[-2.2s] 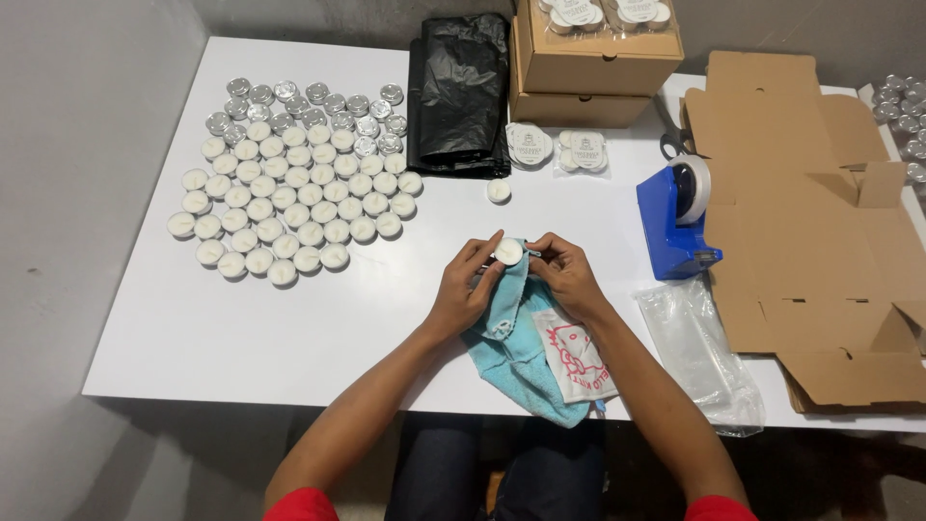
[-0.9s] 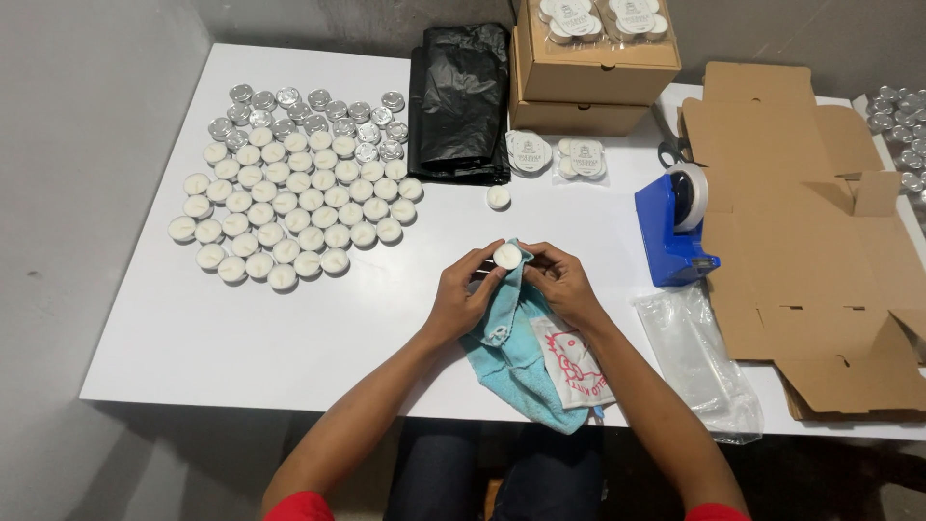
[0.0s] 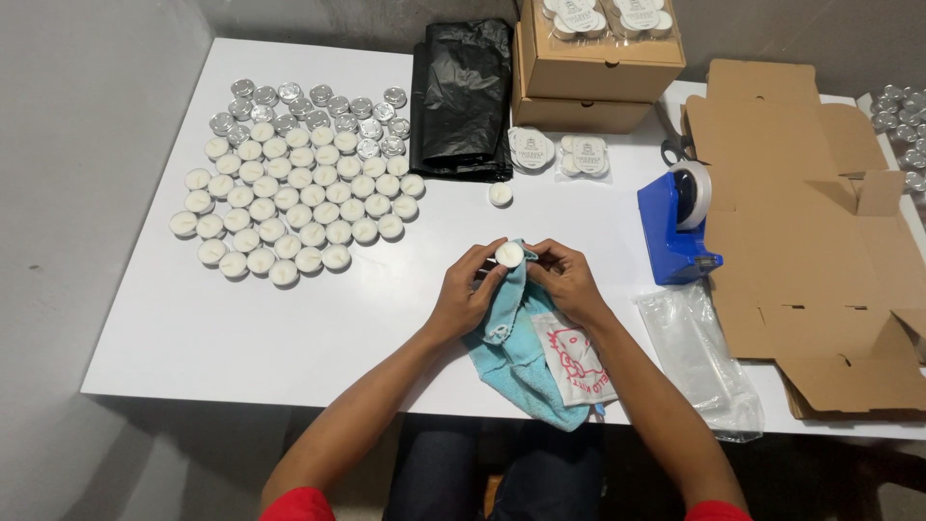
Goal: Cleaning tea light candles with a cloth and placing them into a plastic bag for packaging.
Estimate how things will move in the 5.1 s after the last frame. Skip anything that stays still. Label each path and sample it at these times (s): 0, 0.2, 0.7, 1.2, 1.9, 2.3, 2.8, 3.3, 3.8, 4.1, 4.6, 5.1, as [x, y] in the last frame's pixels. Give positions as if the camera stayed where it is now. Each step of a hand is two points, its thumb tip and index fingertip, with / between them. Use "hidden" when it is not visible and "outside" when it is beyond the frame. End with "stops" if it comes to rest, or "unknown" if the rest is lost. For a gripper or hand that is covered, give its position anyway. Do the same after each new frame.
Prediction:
white tea light candle: [509, 253] [511, 254] [508, 252] [509, 255] [511, 254] [510, 255] [509, 255] [509, 254] [477, 222] [477, 206] [496, 191] [500, 191]
left hand: [501, 266]/[505, 236] [501, 264]/[505, 234] [507, 267]/[503, 235] [507, 270]/[504, 237] [509, 270]/[507, 235] [509, 269]/[506, 236] [509, 269]/[504, 237] [511, 269]/[505, 238] [480, 236]/[465, 213] [478, 220]/[463, 198] [496, 206]/[482, 185] [481, 221]/[465, 201]

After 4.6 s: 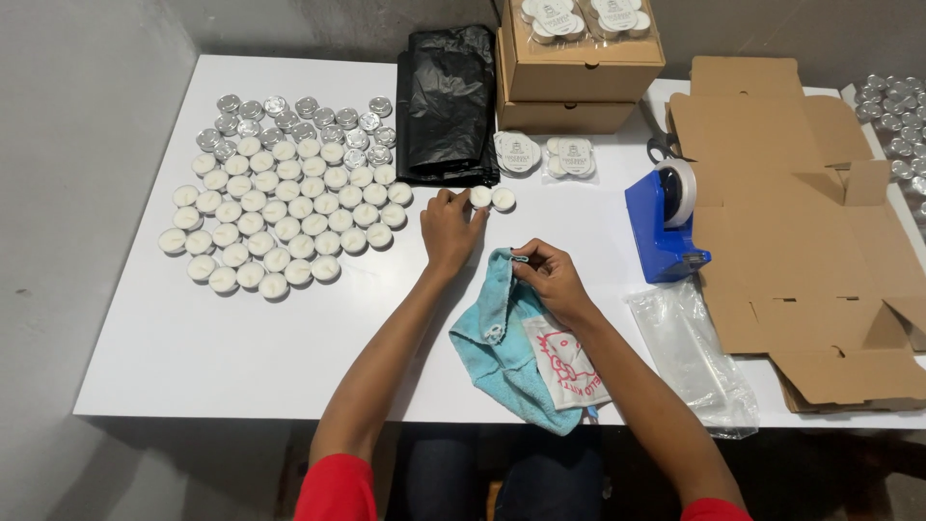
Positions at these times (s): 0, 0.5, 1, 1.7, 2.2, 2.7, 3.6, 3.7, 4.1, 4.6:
white tea light candle: [392, 216] [392, 216] [392, 216] [472, 228] [497, 255] [493, 258] stops
left hand: [483, 211]/[468, 191] [468, 227]/[452, 207] [404, 229]/[380, 225] [478, 246]/[466, 215] [497, 271]/[490, 240] [493, 275]/[487, 243] stops
right hand: [511, 263]/[510, 254] [512, 262]/[510, 253] [511, 265]/[510, 255] [519, 254]/[515, 239] [501, 271]/[498, 239] [511, 264]/[509, 256] [503, 268]/[503, 253] [506, 267]/[506, 258] stops

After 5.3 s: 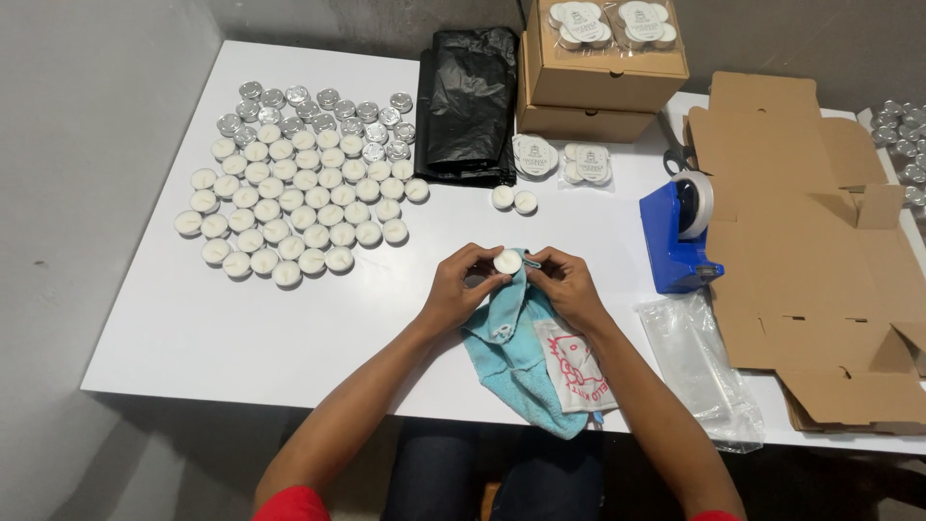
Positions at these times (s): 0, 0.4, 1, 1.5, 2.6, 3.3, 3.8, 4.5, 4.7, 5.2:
left hand: [508, 278]/[501, 249] [508, 278]/[501, 249] [507, 276]/[501, 248] [508, 277]/[501, 248] [508, 277]/[501, 248] [507, 278]/[501, 248] [503, 271]/[488, 235] [510, 276]/[507, 244] [510, 276]/[508, 245] [502, 270]/[497, 232]

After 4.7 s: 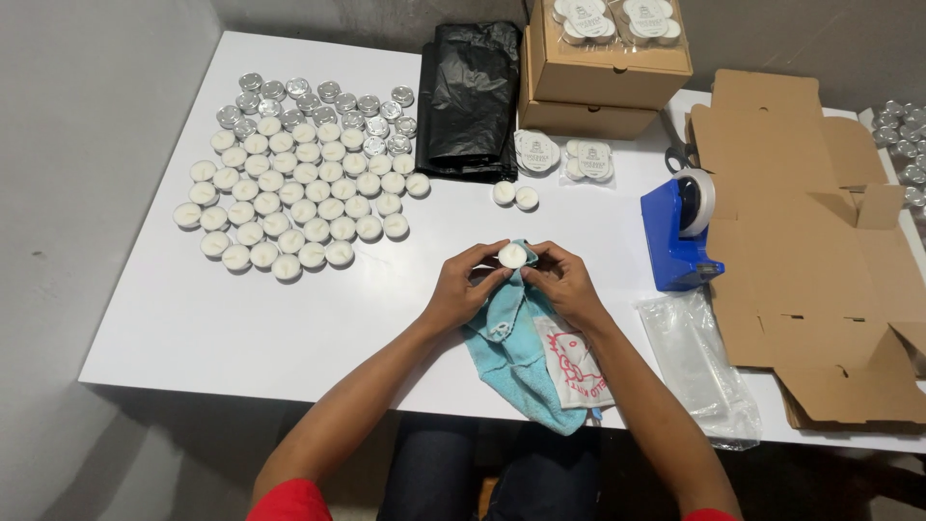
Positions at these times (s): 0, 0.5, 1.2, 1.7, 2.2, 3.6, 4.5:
white tea light candle: [512, 256] [510, 250] [513, 254] [512, 254] [514, 251] [501, 226] [510, 211]
left hand: [511, 271]/[510, 240] [504, 265]/[499, 227] [506, 267]/[506, 241] [506, 266]/[507, 242] [501, 264]/[498, 233] [496, 238]/[486, 221] [456, 255]/[443, 247]

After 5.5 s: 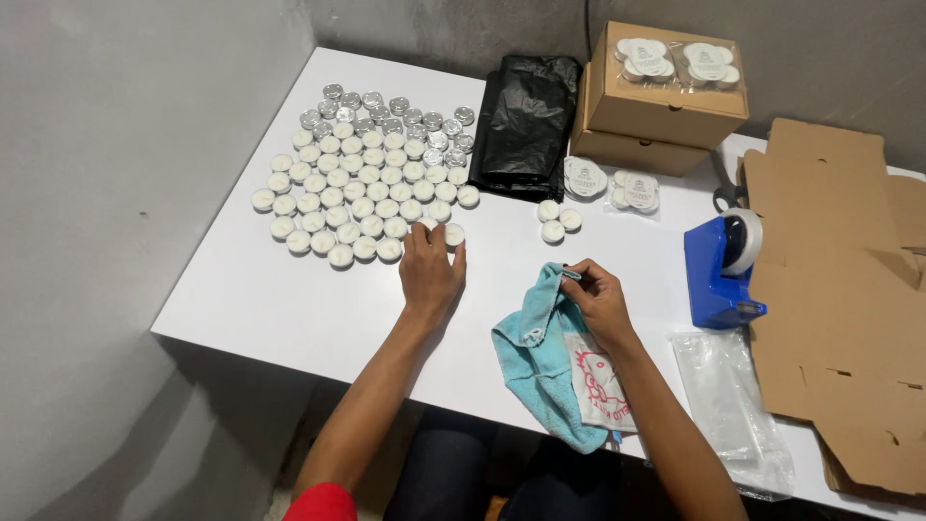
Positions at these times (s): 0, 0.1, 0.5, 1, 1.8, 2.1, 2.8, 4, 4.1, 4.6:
white tea light candle: [453, 234] [465, 233] [554, 258] [548, 271] [548, 274] [550, 279] [553, 269] [552, 271] stops
left hand: [458, 246]/[439, 230] [469, 244]/[452, 224] [555, 274]/[553, 240] [549, 285]/[549, 256] [547, 286]/[550, 256] [545, 289]/[555, 257] [545, 281]/[547, 251] [546, 284]/[548, 257] stops
right hand: [559, 280]/[562, 277] [559, 279]/[558, 273] [567, 269]/[565, 250] [556, 281]/[556, 270] [560, 281]/[560, 279] [558, 279]/[554, 280] [560, 277]/[561, 272] [558, 283]/[563, 274] [549, 291]/[554, 271] [559, 288]/[564, 283]

